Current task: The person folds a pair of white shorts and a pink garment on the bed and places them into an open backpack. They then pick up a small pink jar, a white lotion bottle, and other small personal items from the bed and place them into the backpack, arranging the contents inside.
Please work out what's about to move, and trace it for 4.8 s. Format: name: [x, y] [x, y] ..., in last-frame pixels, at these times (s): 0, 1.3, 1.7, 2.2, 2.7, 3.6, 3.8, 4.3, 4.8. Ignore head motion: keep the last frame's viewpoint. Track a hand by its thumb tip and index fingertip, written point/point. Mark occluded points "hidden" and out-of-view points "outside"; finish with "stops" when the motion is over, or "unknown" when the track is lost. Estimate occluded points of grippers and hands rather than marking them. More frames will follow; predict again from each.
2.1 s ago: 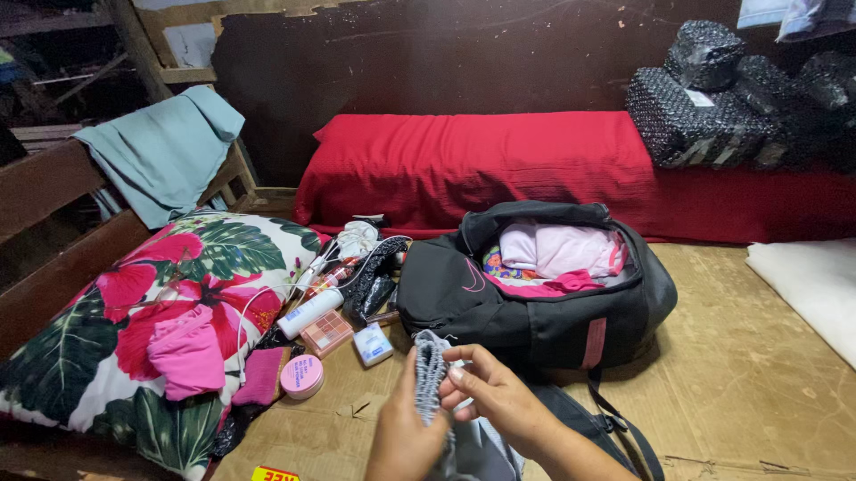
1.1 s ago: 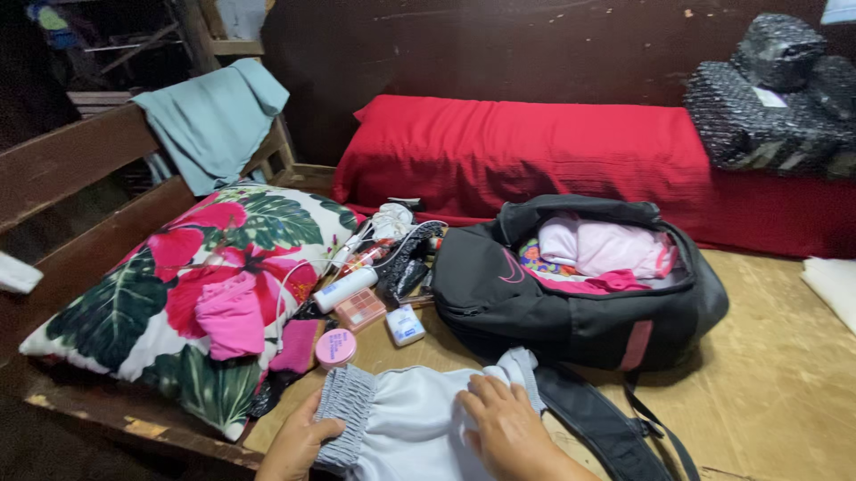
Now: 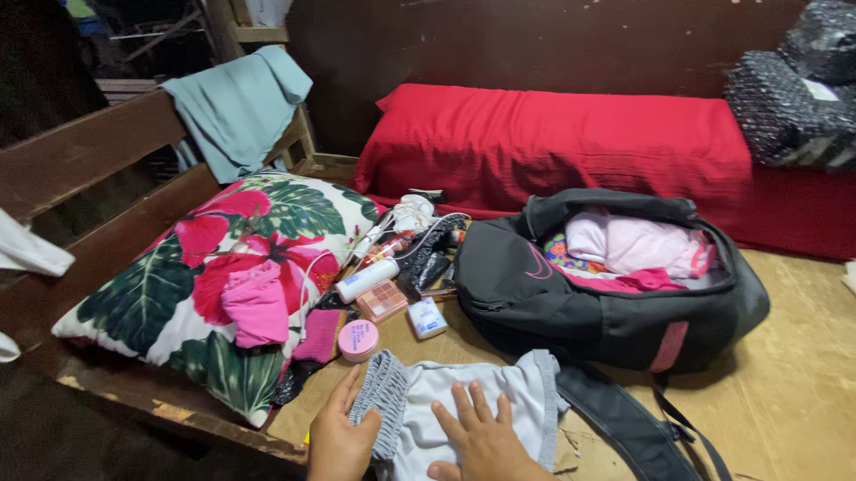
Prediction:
white shorts with gray waistband: [452, 414] [488, 403] [496, 405] [492, 407] stops
left hand: [375, 413]/[354, 371] [503, 431]/[504, 397] [505, 439]/[502, 403] [497, 436]/[483, 395] [463, 430]/[434, 388] [466, 430]/[471, 419] [464, 432]/[471, 425] stops
right hand: [434, 474]/[441, 407] [520, 415]/[525, 371] [481, 430]/[481, 388] [484, 441]/[488, 395] [501, 443]/[531, 381] [500, 446]/[528, 388] stops

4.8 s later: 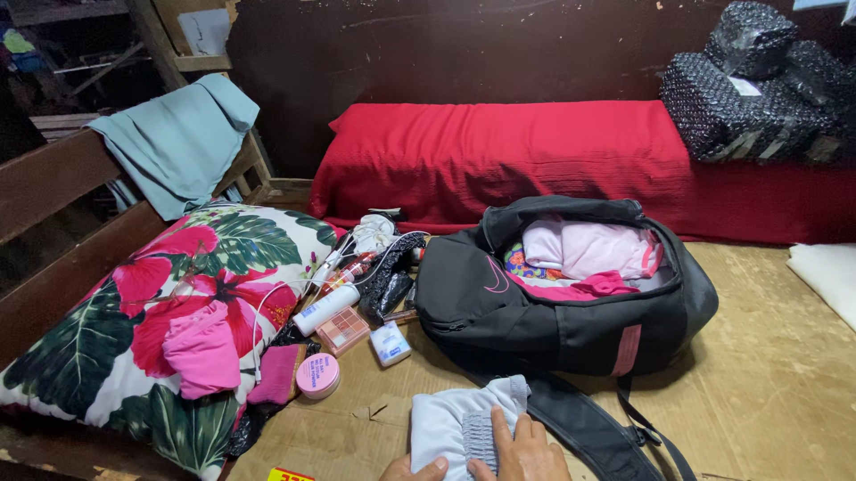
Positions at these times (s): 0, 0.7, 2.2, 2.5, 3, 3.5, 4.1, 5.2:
white shorts with gray waistband: [463, 429] [461, 429] [462, 412] [460, 412] [453, 426] [434, 405] [464, 425] [461, 423]
left hand: [440, 461]/[450, 450] [438, 461]/[448, 449] [432, 423]/[449, 405] [423, 418]/[438, 406] [430, 418]/[442, 407] [426, 415]/[437, 405] [383, 422]/[380, 411] [454, 458]/[430, 408]
right hand: [473, 471]/[498, 404] [474, 473]/[498, 406] [502, 423]/[478, 423] [497, 430]/[477, 406] [492, 445]/[469, 416] [522, 409]/[488, 393] [526, 444]/[528, 402] [488, 473]/[475, 406]

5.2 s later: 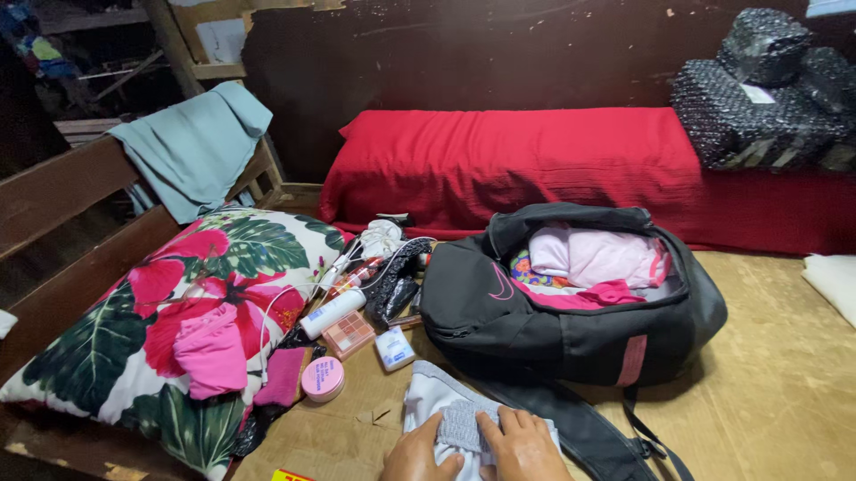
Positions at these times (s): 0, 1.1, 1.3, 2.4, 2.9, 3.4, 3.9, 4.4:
white shorts with gray waistband: [465, 428] [472, 422] [475, 423] [498, 380] [553, 321] [583, 246] [584, 256] [570, 266]
left hand: [457, 462]/[435, 412] [466, 451]/[438, 399] [454, 452]/[401, 399] [471, 386]/[459, 339] [524, 301]/[520, 284] [556, 231]/[546, 216] [561, 262]/[528, 216] [558, 305]/[556, 243]
right hand: [491, 479]/[479, 411] [490, 466]/[498, 404] [507, 467]/[527, 401] [532, 404]/[517, 379] [577, 315]/[572, 292] [617, 239]/[623, 216] [619, 253]/[630, 208] [608, 315]/[582, 251]

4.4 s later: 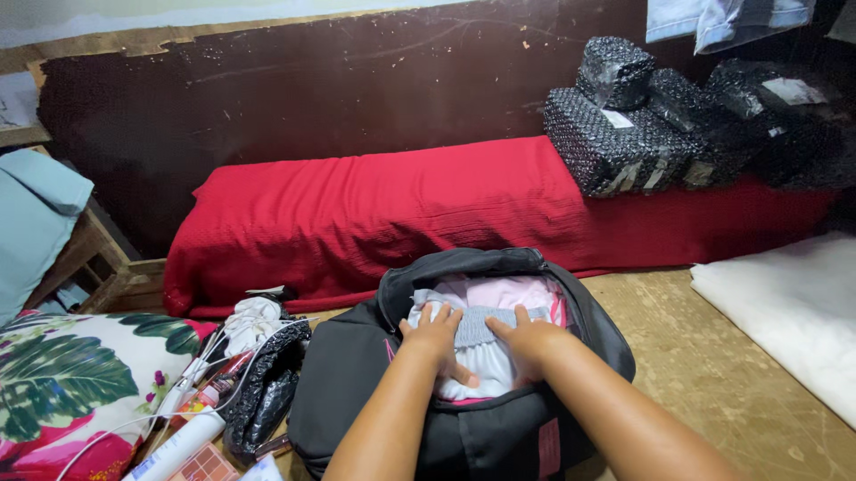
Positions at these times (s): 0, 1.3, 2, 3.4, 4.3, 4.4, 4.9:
white shorts with gray waistband: [473, 347] [479, 381] [484, 390] stops
left hand: [469, 395]/[458, 310] [429, 433]/[407, 411] outside outside outside outside outside
right hand: [525, 398]/[486, 319] [431, 473]/[454, 449] outside outside outside outside outside

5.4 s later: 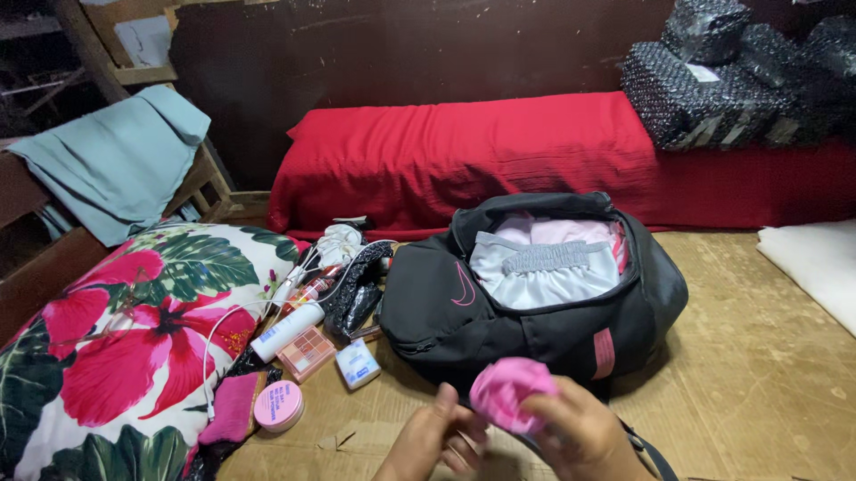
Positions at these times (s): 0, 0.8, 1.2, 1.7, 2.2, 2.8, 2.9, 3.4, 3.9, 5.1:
pink underwear: [512, 394] [499, 441] [493, 448] [458, 455] [461, 456] [438, 463] [428, 465] [426, 466] [433, 448] [426, 440]
left hand: [457, 395]/[483, 422] [471, 447]/[479, 421] [476, 463]/[462, 433] [372, 423]/[369, 426] [457, 475]/[426, 444] [327, 419]/[310, 425] [298, 418]/[290, 418] outside [373, 433]/[367, 417] [313, 473]/[316, 459]
right hand: [532, 432]/[527, 407] [517, 430]/[512, 398] [515, 444]/[508, 414] [548, 443]/[524, 428] outside/[509, 476] outside outside outside outside [537, 468]/[538, 461]

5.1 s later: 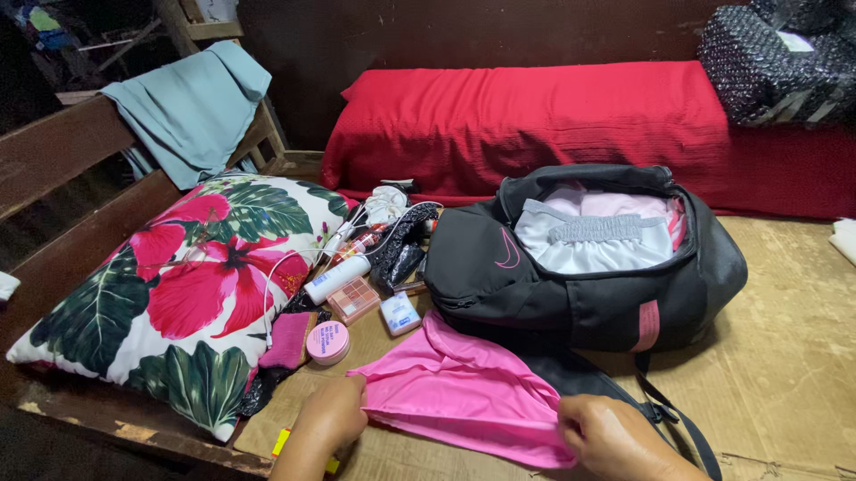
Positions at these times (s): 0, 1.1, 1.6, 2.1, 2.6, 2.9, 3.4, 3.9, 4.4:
pink underwear: [461, 391] [464, 391] [452, 388] [475, 382] [474, 363] [482, 383] [473, 403] [478, 421] [428, 367]
left hand: [352, 412]/[354, 401] [400, 428]/[386, 421] [466, 418]/[471, 399] [365, 378]/[375, 365] [350, 366]/[364, 352] [310, 350]/[322, 334] [263, 358]/[280, 337] [315, 365]/[316, 345] [280, 416]/[282, 407]
right hand: [566, 431]/[568, 425] [560, 448]/[552, 408] [549, 432]/[519, 395] [592, 399]/[566, 354] [611, 367]/[585, 344] [631, 360]/[625, 352] [662, 414]/[669, 401] [624, 371]/[630, 366] [578, 403]/[566, 394]

